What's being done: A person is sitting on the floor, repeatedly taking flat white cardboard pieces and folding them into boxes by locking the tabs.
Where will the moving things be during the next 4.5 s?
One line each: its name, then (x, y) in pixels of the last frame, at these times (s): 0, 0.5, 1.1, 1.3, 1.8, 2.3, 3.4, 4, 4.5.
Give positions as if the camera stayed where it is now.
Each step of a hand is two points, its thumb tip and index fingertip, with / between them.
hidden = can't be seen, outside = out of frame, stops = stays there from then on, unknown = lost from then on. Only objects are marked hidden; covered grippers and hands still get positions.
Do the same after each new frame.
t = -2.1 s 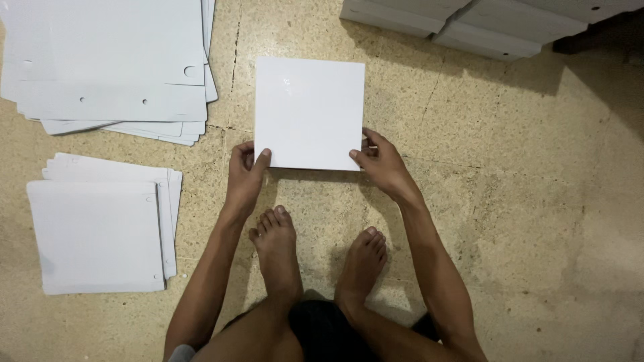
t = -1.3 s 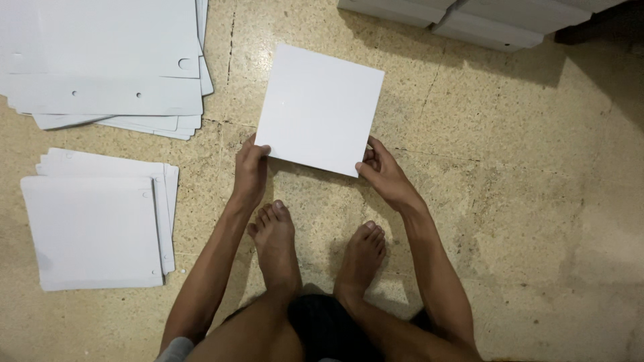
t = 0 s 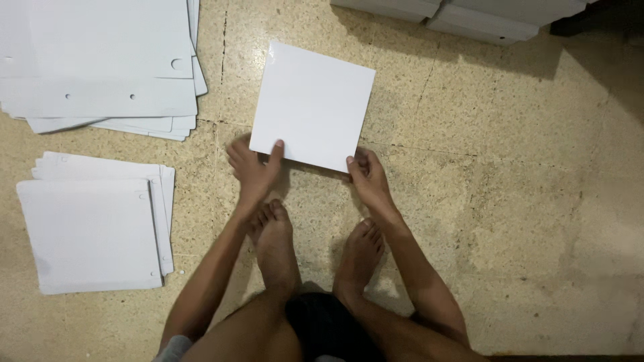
closed white cardboard box: (312, 107) (316, 109) (311, 110) (281, 68) outside outside outside stops
white and grey cardboard box blank: (93, 43) (93, 43) (93, 43) (93, 43) (93, 43) (93, 43) (99, 36) (87, 42) outside
left hand: (285, 141)/(250, 135) (291, 51)/(277, 38) (268, 113)/(259, 111) (241, 90)/(227, 87) outside outside outside outside outside
right hand: (349, 155)/(357, 149) (376, 67)/(382, 71) (340, 144)/(363, 139) (317, 88)/(341, 79) outside outside (312, 84)/(331, 66) (314, 84)/(325, 66) (324, 85)/(330, 68)

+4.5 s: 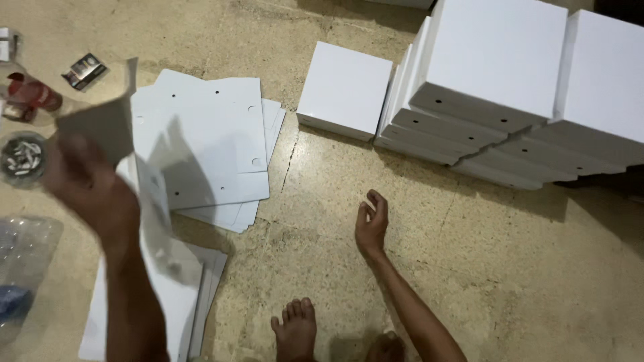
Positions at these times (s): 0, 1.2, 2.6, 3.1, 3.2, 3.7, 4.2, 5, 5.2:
white and grey cardboard box blank: (136, 176) (359, 264) (347, 261) (347, 259) (348, 260) (346, 260) (346, 261) (347, 256) (343, 252)
left hand: (70, 135)/(95, 155) (388, 212)/(393, 196) (408, 241)/(406, 239) (410, 244)/(410, 241) (411, 243)/(410, 240) (407, 247)/(408, 244) (410, 250)/(410, 247) (409, 259)/(393, 232) (411, 281)/(390, 255)
right hand: (364, 203)/(370, 190) (427, 253)/(420, 261) (418, 246)/(414, 251) (415, 248)/(416, 254) (413, 248)/(415, 255) (413, 250)/(416, 255) (412, 251)/(415, 257) (433, 267)/(439, 259) (405, 317)/(418, 314)

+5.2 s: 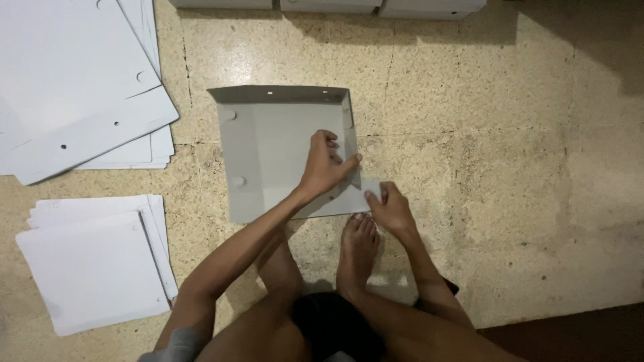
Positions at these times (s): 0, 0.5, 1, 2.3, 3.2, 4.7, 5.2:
white and grey cardboard box blank: (289, 154) (286, 149) (286, 140) (290, 140) (288, 140) (285, 140) (278, 146)
left hand: (358, 155)/(332, 137) (355, 153)/(341, 145) (334, 156)/(331, 151) (342, 178)/(342, 178) (340, 179)/(339, 180) (339, 179)/(338, 179) (336, 176)/(339, 168)
right hand: (365, 195)/(380, 188) (330, 215)/(341, 193) (342, 160)/(354, 160) (350, 176)/(351, 184) (348, 176)/(348, 183) (342, 179)/(343, 183) (346, 175)/(348, 178)

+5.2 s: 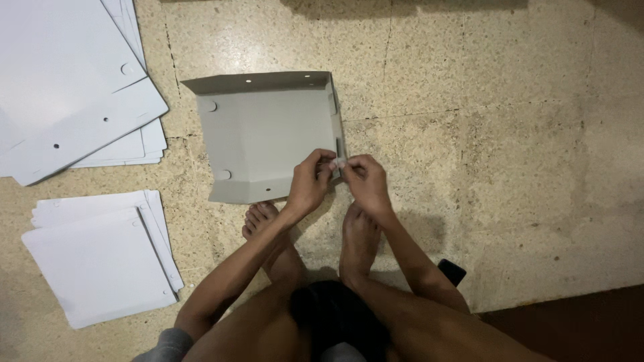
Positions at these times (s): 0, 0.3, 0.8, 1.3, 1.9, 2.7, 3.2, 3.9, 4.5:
white and grey cardboard box blank: (270, 136) (268, 136) (270, 132) (284, 106) (291, 103) (287, 103) (292, 109) (302, 135) (295, 148)
left hand: (332, 164)/(335, 156) (331, 165)/(336, 152) (327, 150)/(332, 151) (328, 175)/(341, 160) (281, 178)/(259, 149) (224, 88)/(200, 61) (278, 40)/(292, 40) (257, 77)/(267, 74) (263, 82)/(270, 83)
right hand: (342, 163)/(344, 165) (331, 165)/(338, 169) (338, 161)/(340, 173) (346, 178)/(346, 174) (344, 159)/(340, 160) (337, 158)/(368, 132) (356, 130)/(386, 98) (383, 102)/(376, 93) (366, 119)/(366, 112)

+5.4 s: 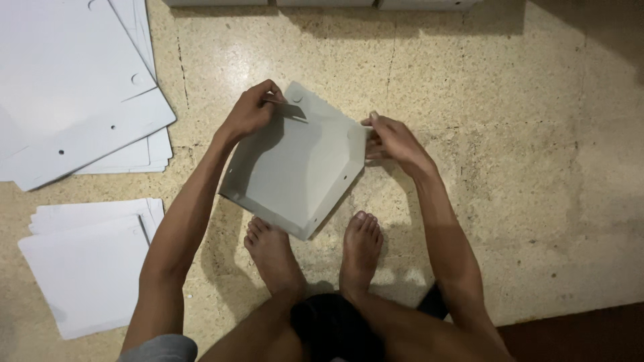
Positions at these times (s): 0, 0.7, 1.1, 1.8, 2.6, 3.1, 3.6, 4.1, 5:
white and grey cardboard box blank: (295, 163) (296, 135) (288, 128) (285, 125) (271, 123) (273, 123) (268, 123) (267, 128) (266, 135)
left hand: (268, 105)/(281, 99) (329, 95)/(332, 80) (352, 123)/(332, 76) (340, 126)/(332, 75) (320, 166)/(319, 159) (317, 164)/(318, 160) (322, 163)/(318, 154) (319, 165)/(330, 156) (311, 93)/(313, 97)
right hand: (369, 112)/(360, 123) (342, 148)/(337, 159) (341, 156)/(333, 151) (348, 153)/(346, 161) (329, 160)/(329, 166) (323, 161)/(324, 166) (317, 163)/(320, 169) (321, 162)/(329, 165) (327, 106)/(328, 111)

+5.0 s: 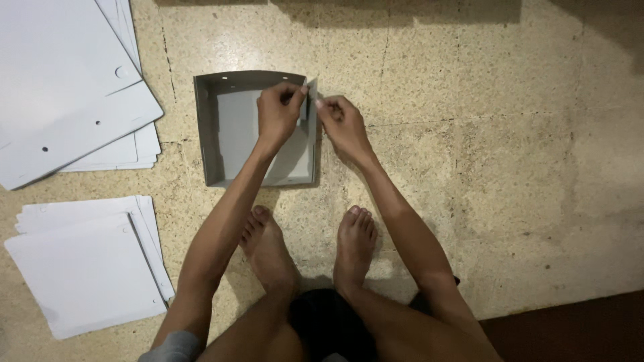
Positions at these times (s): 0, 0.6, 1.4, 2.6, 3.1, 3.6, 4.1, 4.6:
white and grey cardboard box blank: (256, 130) (257, 131) (261, 135) (291, 133) (293, 137) (295, 132) (294, 118) (275, 104)
left hand: (301, 87)/(304, 90) (304, 92)/(303, 95) (327, 125)/(317, 95) (248, 103)/(245, 82) (255, 103)/(247, 84) (263, 172)/(213, 133) (238, 155)/(214, 132) (257, 173)/(236, 132)
right hand: (317, 100)/(318, 105) (315, 97)/(319, 108) (314, 100)/(316, 125) (331, 98)/(332, 78) (327, 99)/(333, 83) (332, 191)/(353, 136) (317, 193)/(331, 157) (334, 146)/(337, 119)

